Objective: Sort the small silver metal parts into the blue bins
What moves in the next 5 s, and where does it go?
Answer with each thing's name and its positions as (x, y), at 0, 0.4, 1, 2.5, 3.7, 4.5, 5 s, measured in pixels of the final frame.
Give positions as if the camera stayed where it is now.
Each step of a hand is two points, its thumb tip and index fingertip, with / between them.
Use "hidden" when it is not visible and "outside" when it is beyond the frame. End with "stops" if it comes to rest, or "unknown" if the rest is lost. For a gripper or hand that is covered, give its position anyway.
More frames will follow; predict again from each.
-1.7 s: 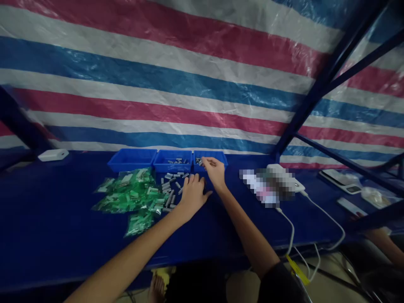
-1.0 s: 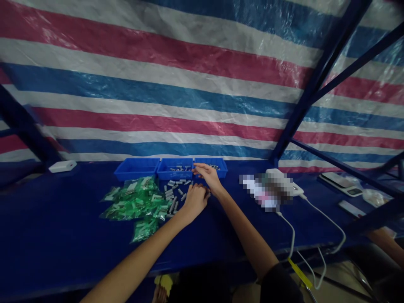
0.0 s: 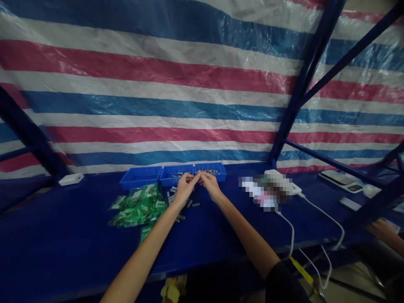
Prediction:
left hand: (200, 175)/(196, 179) (203, 203)/(199, 196) (205, 208)/(206, 208) (200, 187)/(198, 183) (196, 172)/(195, 171) (197, 184)/(194, 183) (200, 194)/(195, 187)

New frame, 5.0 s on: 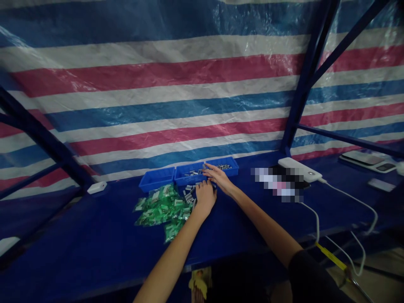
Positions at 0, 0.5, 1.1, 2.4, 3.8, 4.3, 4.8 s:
left hand: (214, 189)/(209, 182) (214, 188)/(215, 183) (220, 195)/(221, 191) (208, 193)/(210, 191) (203, 199)/(204, 198) (201, 195)/(205, 193) (204, 195)/(204, 192)
right hand: (207, 171)/(205, 165) (212, 174)/(208, 172) (219, 178)/(213, 179) (211, 181)/(208, 179) (197, 175)/(195, 173) (199, 179)/(196, 178) (204, 182)/(203, 185)

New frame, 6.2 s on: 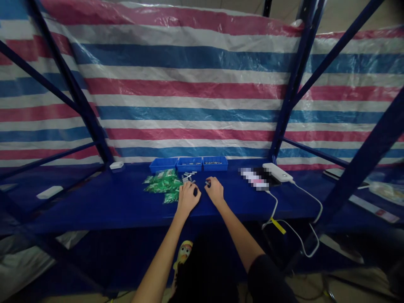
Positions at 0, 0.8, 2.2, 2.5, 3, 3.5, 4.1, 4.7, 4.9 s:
small silver metal part: (207, 183) (207, 185) (204, 185) (204, 186) (203, 183) (213, 175) (205, 178) (212, 180) (209, 180)
left hand: (197, 189)/(198, 191) (201, 197)/(202, 200) (201, 193)/(200, 192) (201, 191)/(200, 190) (201, 187)/(198, 185) (211, 176)/(211, 181) (204, 177)/(205, 183) (202, 182)/(203, 184) (195, 188)/(196, 185)
right hand: (208, 185)/(206, 181) (207, 188)/(204, 184) (204, 188)/(203, 184) (204, 188)/(202, 184) (205, 185)/(202, 181) (218, 173)/(212, 174) (207, 179)/(205, 178) (215, 174)/(212, 179) (210, 173)/(209, 180)

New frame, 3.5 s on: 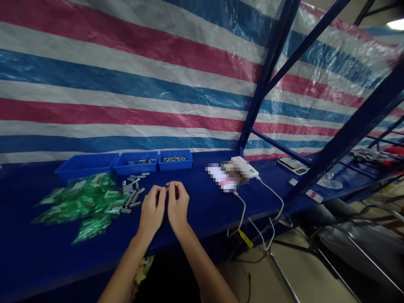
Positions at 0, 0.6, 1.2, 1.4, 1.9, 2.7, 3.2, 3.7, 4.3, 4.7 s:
small silver metal part: (167, 187) (154, 193) (167, 193) (162, 193) hidden hidden hidden hidden hidden hidden
small silver metal part: hidden hidden hidden hidden hidden hidden (151, 200) (151, 197) (159, 190) (150, 198)
left hand: (163, 189)/(164, 195) (151, 192)/(154, 200) (150, 198)/(154, 199) (139, 207)/(143, 201) (147, 206)/(154, 201) (148, 202)/(152, 198) (145, 201)/(150, 197) (143, 202)/(146, 194) (144, 204)/(145, 196) (144, 201)/(146, 203)
right hand: (173, 185)/(166, 185) (156, 195)/(154, 194) (171, 184)/(167, 190) (163, 184)/(162, 191) (142, 162)/(143, 160) (151, 210)/(147, 206) (149, 205)/(145, 203) (151, 199)/(150, 194) (158, 193)/(158, 187) (151, 200)/(148, 196)

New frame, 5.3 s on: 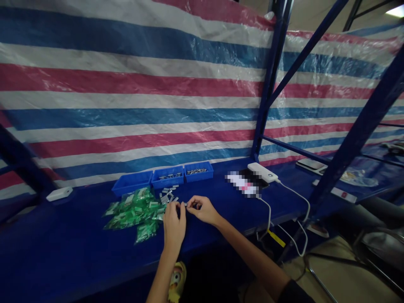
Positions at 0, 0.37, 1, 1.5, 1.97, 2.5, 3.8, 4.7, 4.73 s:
small silver metal part: (185, 205) (186, 205) (186, 203) (191, 197) hidden hidden hidden hidden hidden
small silver metal part: hidden hidden hidden hidden hidden (179, 198) (182, 181) hidden hidden
left hand: (183, 205)/(182, 208) (185, 204)/(185, 208) (183, 205)/(184, 208) (182, 210)/(179, 206) (181, 208)/(183, 205) (179, 198)/(177, 193) (181, 203)/(176, 198) (182, 191)/(178, 193) (181, 189)/(177, 192)
right hand: (188, 209)/(188, 208) (190, 210)/(187, 210) (187, 206)/(184, 203) (192, 197)/(191, 195) (172, 181)/(172, 175) (175, 184)/(173, 189) (183, 176)/(181, 180) (182, 179)/(179, 181) (182, 180)/(179, 181)

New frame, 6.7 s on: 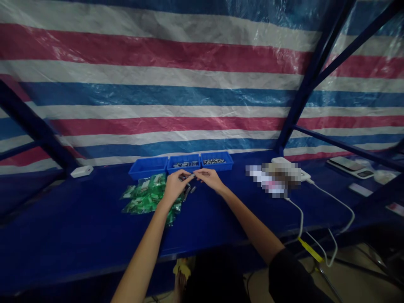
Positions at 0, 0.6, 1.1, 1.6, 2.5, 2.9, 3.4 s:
left hand: (193, 176)/(191, 177) (193, 172)/(192, 168) (195, 185)/(188, 182) (197, 185)/(193, 181) (196, 189)/(194, 186) (195, 188)/(194, 183) (195, 181)/(194, 180)
right hand: (195, 173)/(193, 173) (190, 178)/(191, 175) (199, 168)/(196, 169) (202, 166)/(200, 169) (195, 183)/(192, 184) (197, 188)/(196, 182) (197, 183)/(195, 181)

